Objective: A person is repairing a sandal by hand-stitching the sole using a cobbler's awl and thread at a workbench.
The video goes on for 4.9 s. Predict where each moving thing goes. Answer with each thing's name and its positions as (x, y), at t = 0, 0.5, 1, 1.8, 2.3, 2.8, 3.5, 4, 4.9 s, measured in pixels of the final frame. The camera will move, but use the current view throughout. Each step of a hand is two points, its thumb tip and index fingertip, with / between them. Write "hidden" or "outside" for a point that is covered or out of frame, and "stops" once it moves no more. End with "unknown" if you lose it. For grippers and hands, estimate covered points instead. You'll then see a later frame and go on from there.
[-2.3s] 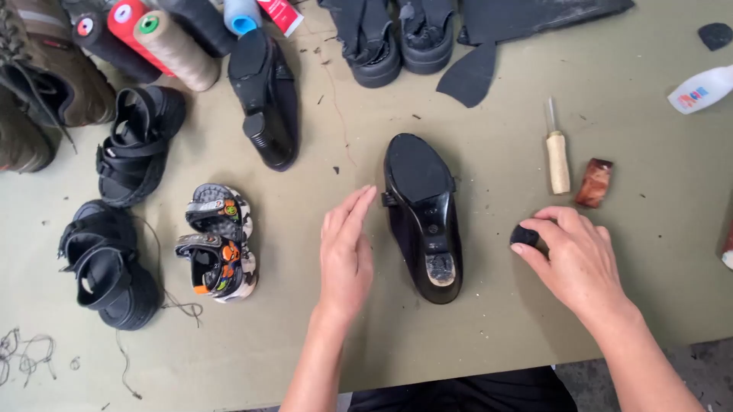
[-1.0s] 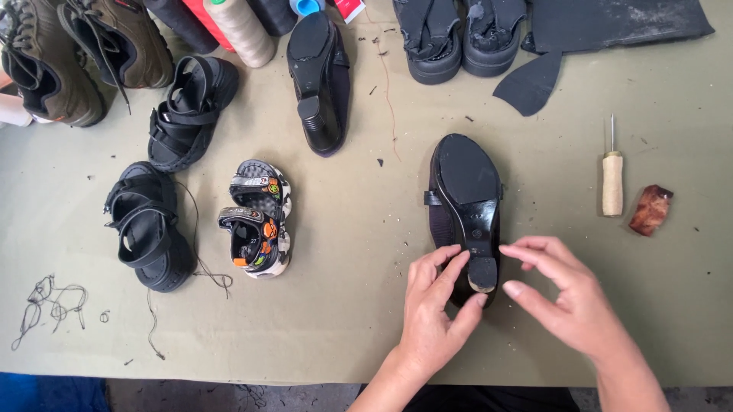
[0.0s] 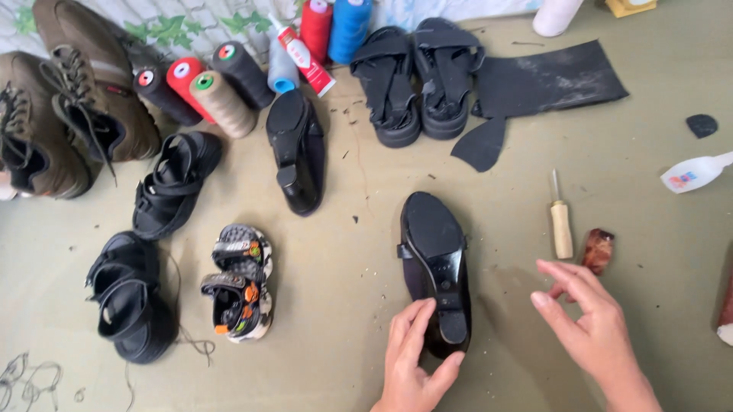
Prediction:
pointed black rubber sole patch: (481, 144) (478, 144) (493, 169) (505, 202) stops
wooden-handled awl: (561, 223) (561, 223) (561, 223) (561, 223) (570, 235) (506, 247) (537, 282) (522, 270) (439, 187)
left hand: (457, 352)/(430, 303) (387, 330)/(393, 323) (383, 335)/(394, 339) (416, 359)/(375, 321) (410, 369)/(369, 332) (421, 308)/(405, 275) (419, 307)/(405, 278) (412, 279)/(423, 254) (411, 274)/(428, 248)
right hand: (541, 297)/(540, 266) (479, 148)/(511, 113) (513, 151)/(519, 135) (592, 219)/(595, 193) (568, 238)/(568, 212) (521, 207)/(499, 219) (517, 260)/(519, 295) (530, 222)/(527, 269) (448, 139)/(440, 178)

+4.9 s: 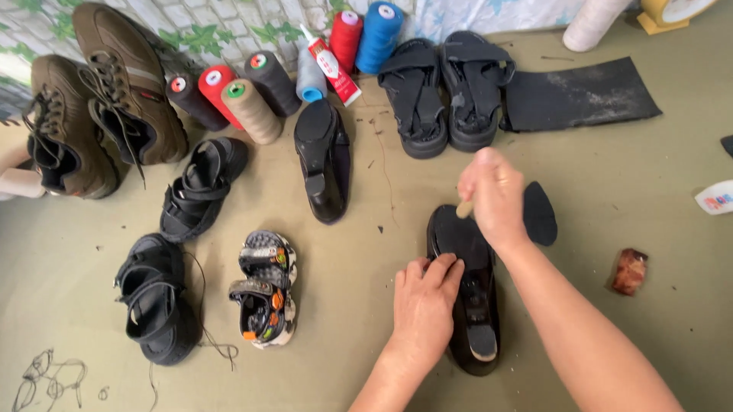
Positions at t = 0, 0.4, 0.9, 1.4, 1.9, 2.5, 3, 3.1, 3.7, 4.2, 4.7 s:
small black rubber heel tip: (482, 340) (482, 340) (482, 340) (482, 340) (482, 340) (482, 340) (482, 340) (482, 340) (495, 330) (450, 265) (387, 182)
black heeled shoe: (465, 286) (464, 285) (468, 286) (467, 287) (468, 287) (468, 288) (468, 288) (468, 288) (469, 288) (424, 234) (374, 156)
wooden-handled awl: (471, 199) (575, 301) (554, 323) (492, 247) (597, 276) (583, 234) stops
child's patterned sandal with orange accents: (266, 288) (266, 288) (266, 288) (266, 288) (266, 288) (266, 288) (266, 288) (266, 288) (266, 292) (319, 293) (317, 293)
left hand: (438, 285)/(457, 259) (437, 281)/(457, 258) (438, 269)/(459, 250) (438, 266)/(458, 253) (435, 274)/(456, 256) (416, 318)/(435, 292) (296, 341)/(258, 330) (294, 336)/(253, 322) (264, 344)/(252, 328) (321, 344)/(312, 326) (326, 342)/(308, 323)
right hand: (484, 151)/(473, 191) (609, 256)/(582, 290) (582, 279)/(556, 317) (498, 214)/(486, 248) (584, 241)/(610, 227) (574, 258)/(601, 214) unknown

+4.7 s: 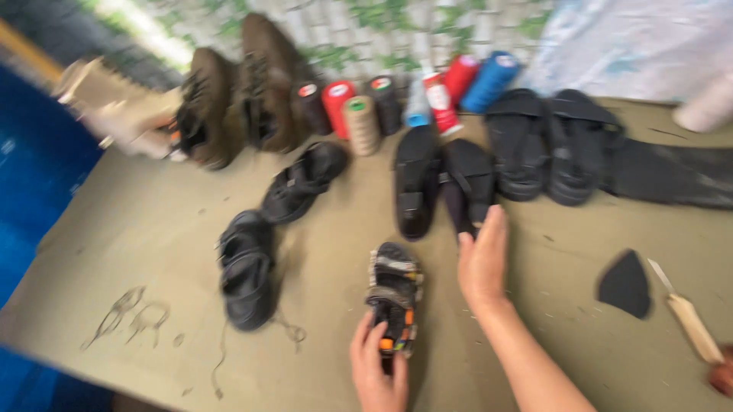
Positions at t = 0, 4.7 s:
black strappy sandal: (304, 182) (223, 151)
left hand: (393, 348)/(383, 324) (218, 216)/(206, 214)
right hand: (467, 236)/(496, 210) (668, 389)/(662, 358)

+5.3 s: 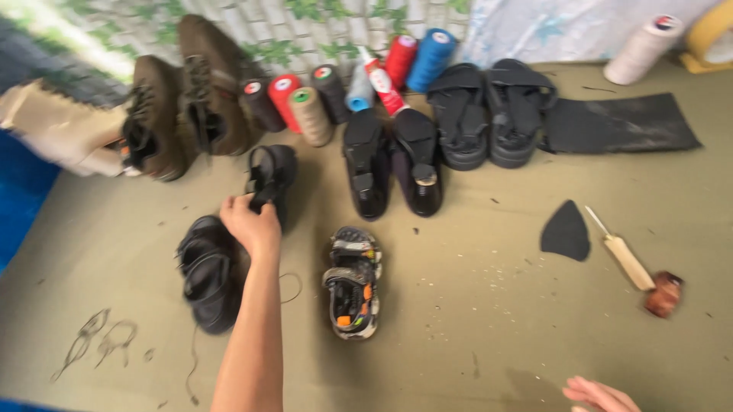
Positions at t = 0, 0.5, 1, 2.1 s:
pointed black rubber sole patch: (566, 232) (566, 232) (566, 232) (579, 204)
wooden-handled awl: (624, 256) (624, 256) (638, 236) (689, 284)
left hand: (263, 206)/(255, 196) (271, 261)/(242, 233) (413, 363)/(410, 333) (574, 222)/(577, 220)
right hand: outside/(576, 381) (631, 357)/(638, 334) (647, 250)/(655, 228) (662, 308)/(684, 295)

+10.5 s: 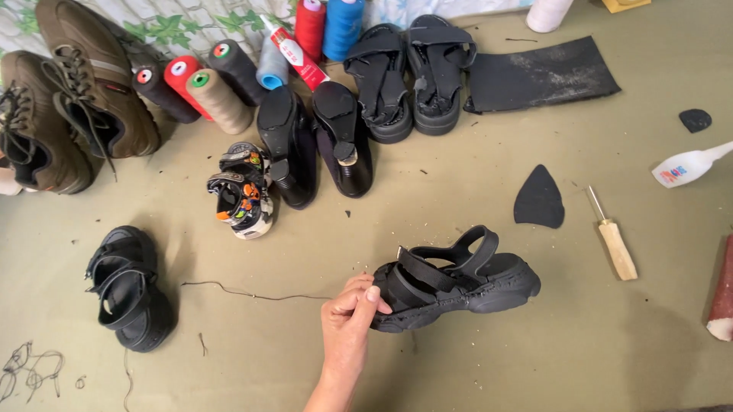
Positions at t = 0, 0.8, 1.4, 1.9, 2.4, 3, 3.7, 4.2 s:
reddish-brown wax block: hidden (458, 325) outside outside outside hidden hidden hidden
black strappy sandal: (452, 284) (449, 272) (454, 288) (409, 283) (456, 280) (432, 304) (443, 305) (428, 307)
left hand: (375, 289)/(385, 318) (428, 329)/(428, 311) (395, 313)/(403, 324) (345, 293)/(359, 307) (416, 302)/(405, 316) (394, 328)/(372, 345) (395, 311)/(393, 269) (412, 318)/(412, 316)
right hand: (722, 305)/(716, 291) (466, 317)/(463, 301) outside outside outside (600, 244)/(619, 220) (479, 331)/(489, 288) (469, 327)/(476, 291)

